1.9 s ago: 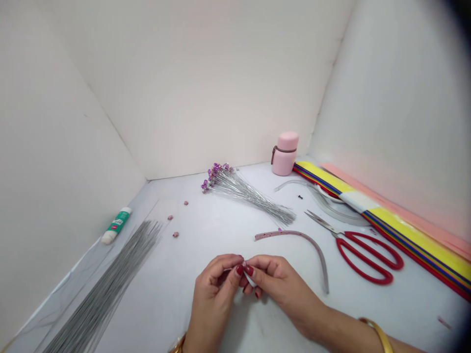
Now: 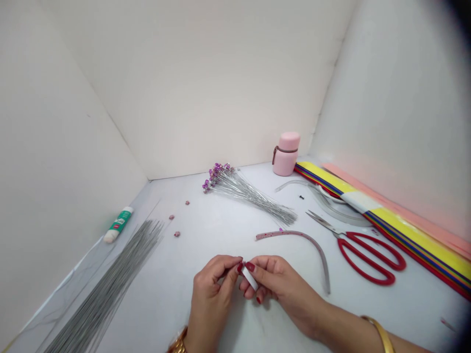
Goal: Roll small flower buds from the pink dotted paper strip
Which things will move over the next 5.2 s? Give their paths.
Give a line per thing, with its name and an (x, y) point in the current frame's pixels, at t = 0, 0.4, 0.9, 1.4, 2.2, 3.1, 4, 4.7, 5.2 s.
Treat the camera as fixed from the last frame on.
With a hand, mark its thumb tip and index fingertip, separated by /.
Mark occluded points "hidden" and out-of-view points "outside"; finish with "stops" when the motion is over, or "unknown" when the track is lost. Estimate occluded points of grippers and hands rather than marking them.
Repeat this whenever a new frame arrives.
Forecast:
left hand: (238, 268)/(245, 267) (244, 267)/(247, 265) (240, 265)/(243, 265) (240, 265)/(247, 263) (236, 258)/(237, 261) (247, 266)/(249, 263) (237, 260)/(242, 260) (247, 268)/(251, 267) (243, 270)/(246, 268)
right hand: (248, 264)/(243, 281) (245, 264)/(241, 272) (243, 267)/(241, 279) (244, 267)/(238, 276) (243, 277)/(237, 276) (247, 262)/(247, 279) (246, 269)/(240, 274) (246, 267)/(248, 278) (248, 262)/(248, 278)

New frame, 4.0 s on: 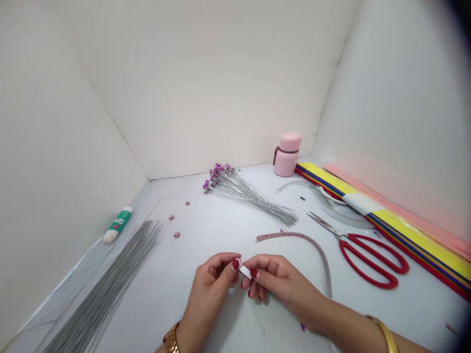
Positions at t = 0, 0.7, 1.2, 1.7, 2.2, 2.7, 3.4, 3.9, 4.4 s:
left hand: (238, 261)/(243, 262) (248, 270)/(253, 269) (244, 272)/(247, 270) (241, 270)/(244, 275) (246, 269)/(244, 279) (243, 268)/(241, 273) (243, 265)/(242, 268) (241, 264)/(243, 264) (243, 267)/(247, 268)
right hand: (248, 271)/(240, 276) (247, 269)/(249, 280) (249, 264)/(249, 281) (250, 260)/(247, 275) (248, 260)/(247, 274) (248, 264)/(244, 278) (246, 274)/(248, 281) (247, 273)/(248, 280) (246, 273)/(243, 270)

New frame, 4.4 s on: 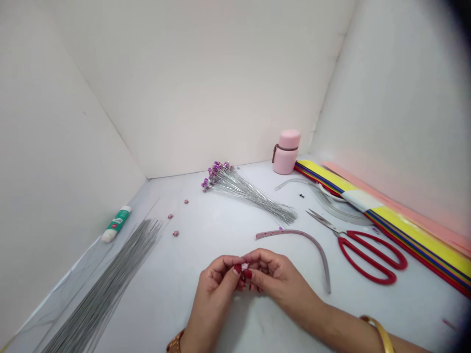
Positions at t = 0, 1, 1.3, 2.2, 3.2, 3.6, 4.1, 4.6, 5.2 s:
left hand: (242, 265)/(246, 266) (244, 268)/(248, 267) (243, 265)/(244, 265) (242, 265)/(243, 272) (250, 269)/(250, 265) (246, 268)/(244, 260) (249, 271)/(245, 257) (248, 273)/(245, 257) (245, 266)/(244, 264)
right hand: (245, 271)/(241, 268) (246, 272)/(248, 271) (246, 266)/(249, 271) (252, 264)/(253, 277) (250, 261)/(255, 274) (250, 261)/(252, 274) (249, 261)/(251, 274) (251, 257)/(254, 272) (253, 254)/(254, 269)

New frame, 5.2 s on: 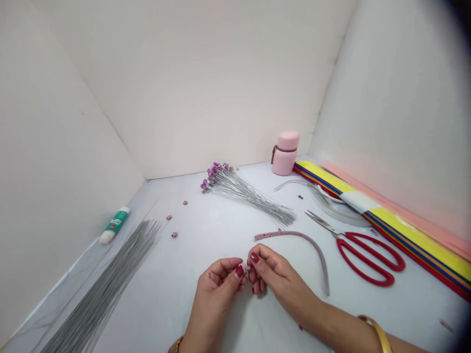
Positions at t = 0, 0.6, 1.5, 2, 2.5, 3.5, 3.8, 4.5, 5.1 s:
red-handled scissors: (354, 246) (354, 246) (354, 246) (354, 246) (354, 246) (305, 265) (280, 282) (282, 290) (283, 290)
left hand: (244, 268)/(243, 265) (246, 271)/(245, 267) (245, 267)/(251, 273) (253, 274)/(252, 275) (255, 277)/(252, 276) (239, 265)/(241, 263) (240, 265)/(241, 263) (243, 268)/(246, 271) (245, 270)/(247, 274)
right hand: (251, 256)/(253, 271) (247, 264)/(254, 280) (248, 264)/(253, 280) (247, 264)/(251, 275) (251, 267)/(253, 279) (305, 269)/(285, 240) (285, 289)/(262, 258) (278, 293)/(259, 272) (279, 294)/(262, 281)

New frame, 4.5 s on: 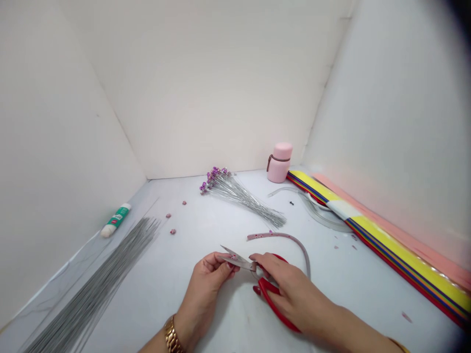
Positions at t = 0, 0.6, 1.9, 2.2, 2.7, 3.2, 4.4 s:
red-handled scissors: (268, 279) (269, 280) (336, 243) stops
left hand: (235, 260)/(238, 262) (236, 261)/(238, 265) (233, 261)/(235, 263) (235, 262)/(237, 265) (241, 268)/(243, 262) (237, 269)/(242, 264) (241, 270)/(241, 265)
right hand: (264, 283)/(249, 265) (265, 284)/(252, 273) (260, 261)/(251, 247) (240, 270)/(235, 272) (245, 265)/(237, 270) (245, 265)/(236, 263) (247, 269)/(238, 267)

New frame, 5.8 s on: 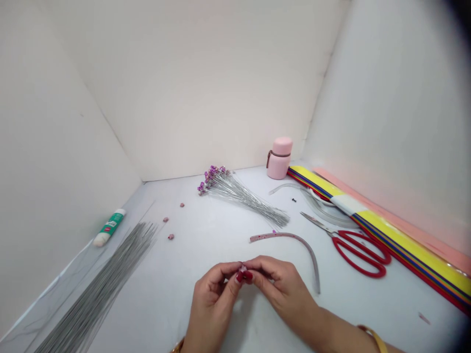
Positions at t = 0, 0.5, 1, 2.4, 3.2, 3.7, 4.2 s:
left hand: (243, 275)/(246, 270) (241, 284)/(250, 281) (239, 279)/(245, 281) (240, 280)/(245, 279) (242, 281)/(250, 278) (243, 282)/(253, 281) (244, 281)/(252, 276)
right hand: (248, 271)/(238, 273) (250, 277)/(238, 276) (250, 276)/(239, 278) (250, 276)/(237, 274) (252, 274)/(242, 275) (252, 276)/(244, 281) (253, 272)/(243, 278)

